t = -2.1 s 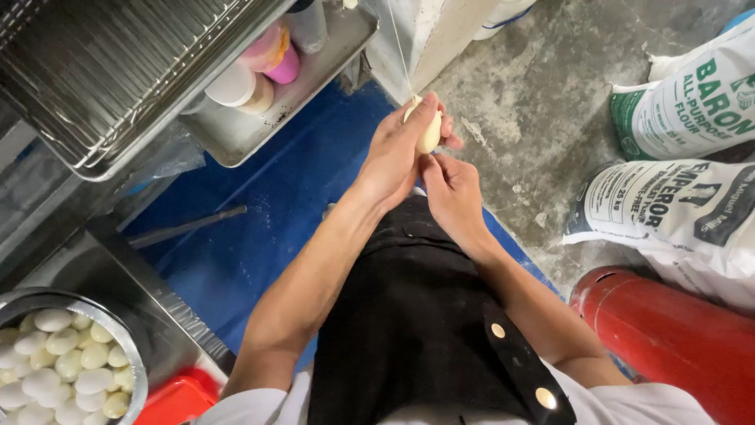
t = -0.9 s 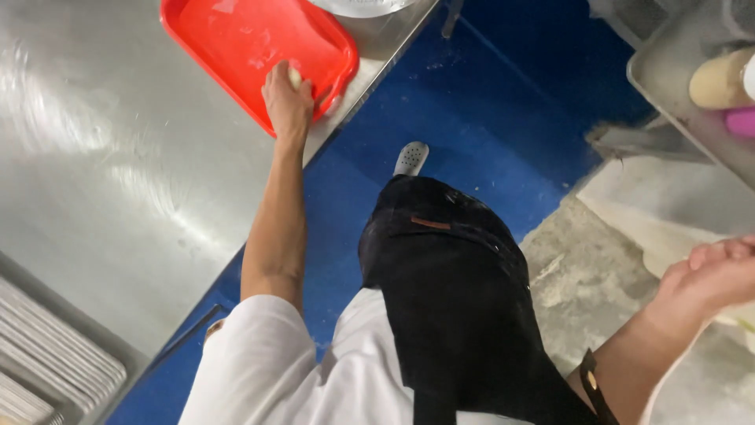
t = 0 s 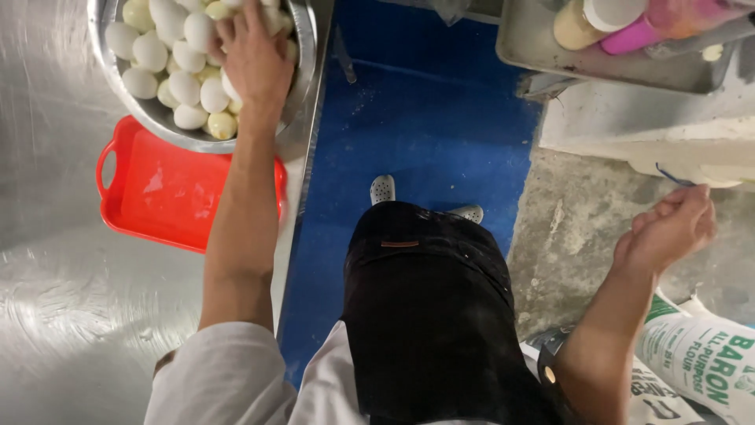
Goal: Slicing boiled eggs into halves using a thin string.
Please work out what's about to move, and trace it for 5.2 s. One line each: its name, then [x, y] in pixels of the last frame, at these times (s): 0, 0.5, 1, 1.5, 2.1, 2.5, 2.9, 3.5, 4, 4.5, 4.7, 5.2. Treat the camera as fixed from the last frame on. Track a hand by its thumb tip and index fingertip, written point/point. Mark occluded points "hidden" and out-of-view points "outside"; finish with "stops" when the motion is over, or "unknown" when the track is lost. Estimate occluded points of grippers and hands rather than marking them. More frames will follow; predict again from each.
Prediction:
thin white string: hidden hidden outside outside outside [737, 194] [692, 180] [627, 161] hidden hidden hidden outside
peeled boiled egg: hidden [545, 132] [723, 224] [748, 231] [746, 241] [688, 219] [364, 140] [203, 191] stops
peeled boiled egg: hidden hidden hidden hidden hidden hidden hidden hidden hidden [385, 62] [631, 201] [714, 271]
left hand: [282, 39]/outside [547, 117]/[563, 119] [744, 208]/[742, 228] outside outside [736, 209]/outside [378, 141]/[371, 129] [193, 143]/[169, 133] [241, 88]/[210, 62] [356, 57]/[380, 49] [617, 186]/[645, 175] [720, 255]/[718, 267]
right hand: [709, 188]/[681, 202] [696, 224]/[678, 234] [725, 261]/[685, 264] [707, 266]/[671, 274] [707, 269]/[668, 277] [663, 245]/[631, 254] [622, 211]/[623, 221] [598, 166]/[580, 188] [609, 186]/[589, 209] [630, 249]/[606, 259] [654, 278]/[621, 280] [695, 303]/[658, 306]

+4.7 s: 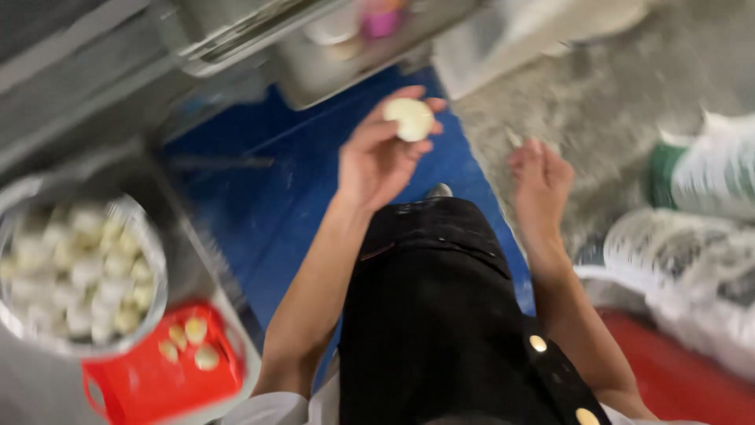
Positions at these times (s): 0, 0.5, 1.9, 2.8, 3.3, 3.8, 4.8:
thin white string: hidden [568, 53] hidden [435, 114] hidden hidden [552, 75]
peeled boiled egg: [409, 119] [565, 101] [511, 130] [192, 377] stops
peeled boiled egg: hidden hidden hidden hidden hidden [277, 157] [574, 133]
left hand: [388, 118]/[410, 88] [555, 85]/[572, 92] [528, 115]/[564, 106] [150, 345]/[126, 352] [155, 264]/[124, 266] [279, 156]/[264, 132] [551, 102]/[568, 114]
right hand: [533, 143]/[514, 164] [570, 140]/[549, 165] [518, 158]/[504, 171] [425, 130]/[429, 156] [466, 136]/[463, 160] [530, 162]/[516, 185] [555, 169]/[542, 191]

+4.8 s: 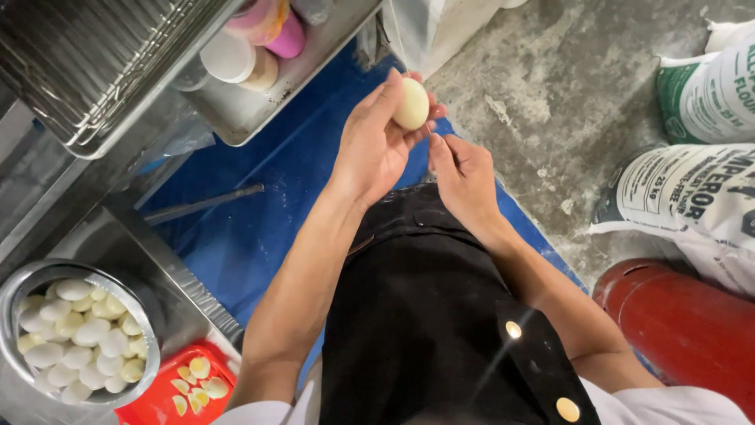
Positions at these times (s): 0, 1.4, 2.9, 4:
peeled boiled egg: [409, 104] [193, 333] outside outside
peeled boiled egg: hidden hidden [246, 208] [386, 127]
left hand: [385, 75]/[420, 80] [195, 323]/[187, 328] [240, 203]/[248, 186] [400, 117]/[413, 93]
right hand: [435, 140]/[435, 165] [345, 143]/[355, 161] [395, 153]/[398, 178] [417, 167]/[414, 191]

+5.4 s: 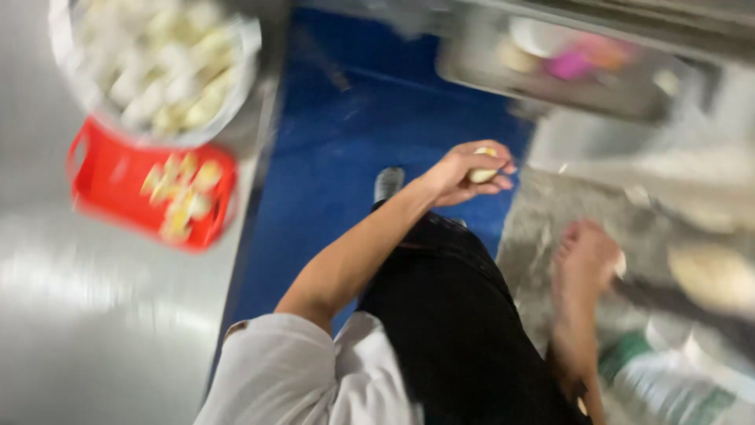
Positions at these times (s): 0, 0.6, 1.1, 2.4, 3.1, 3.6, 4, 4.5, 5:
thin white string: hidden hidden hidden hidden [721, 189] [731, 185] [723, 173] hidden hidden
peeled boiled egg: [481, 165] [290, 194] [164, 213] stops
peeled boiled egg: hidden hidden hidden [620, 206] [680, 244] [678, 245] [669, 253] [404, 139] [299, 166]
left hand: [500, 160]/[507, 154] [175, 200]/[144, 197] [262, 83]/[254, 58] [620, 185]/[633, 191] [704, 217]/[695, 236] [707, 230]/[692, 250] [698, 249]/[689, 257] [404, 119]/[409, 116] [189, 180]/[162, 177]
right hand: [580, 225]/[577, 231] [583, 164]/[568, 187] [610, 189]/[587, 209] [638, 268]/[605, 275] [644, 274]/[612, 278] [635, 269]/[601, 275] [616, 260]/[586, 266] [592, 226]/[581, 227] [596, 162]/[586, 179]

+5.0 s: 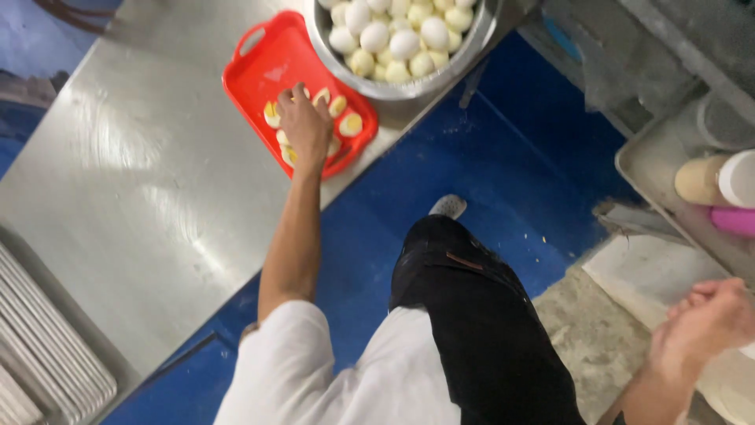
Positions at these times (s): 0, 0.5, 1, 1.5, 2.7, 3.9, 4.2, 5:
thin white string: hidden hidden hidden hidden outside [752, 294] outside hidden
peeled boiled egg: [433, 140] [324, 110] stops
peeled boiled egg: hidden hidden [509, 108] [691, 325] outside [385, 147] [332, 115] [332, 115]
left hand: [321, 100]/[301, 84] [389, 85]/[365, 63] [517, 122]/[511, 93] [708, 318]/[704, 326] outside [344, 87]/[327, 69] [450, 70]/[457, 53] [431, 35]/[425, 14]
right hand: [724, 288]/[704, 298] [734, 306]/[711, 310] [711, 315]/[681, 319] [703, 395]/[665, 378] [711, 395]/[673, 386] [708, 282]/[683, 295] [727, 301]/[698, 312] [718, 318]/[689, 324]

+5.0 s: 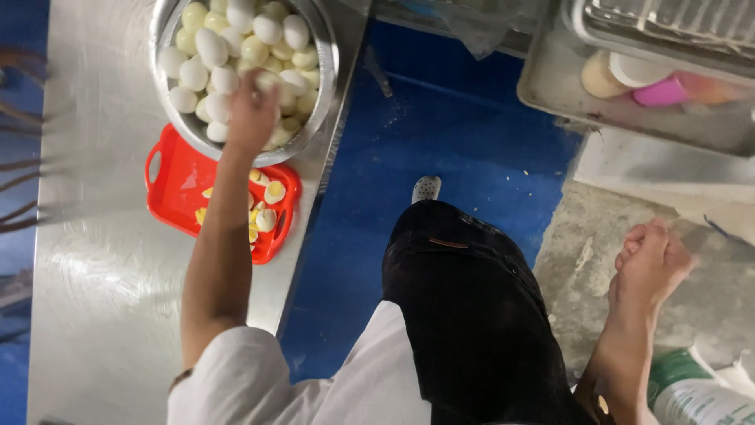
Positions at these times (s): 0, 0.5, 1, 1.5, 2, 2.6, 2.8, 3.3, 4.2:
thin white string: hidden hidden outside outside outside [713, 244] [694, 242] [637, 195] hidden
peeled boiled egg: [267, 83] [581, 168] [720, 292] [736, 292] [740, 301] [557, 220] [384, 161] [330, 187] [224, 239]
left hand: [277, 88]/[264, 71] [557, 130]/[576, 143] [727, 271]/[724, 289] outside/[753, 298] outside/[751, 311] [575, 205]/[588, 208] [413, 155]/[402, 156] [205, 155]/[182, 142] [346, 102]/[339, 95]
right hand: [657, 219]/[634, 238] [675, 290]/[640, 295] [701, 323]/[662, 325] [694, 318]/[655, 321] [679, 311]/[642, 314] [625, 283]/[613, 290] [654, 250]/[634, 265] [615, 194]/[596, 218] [652, 251]/[625, 265]

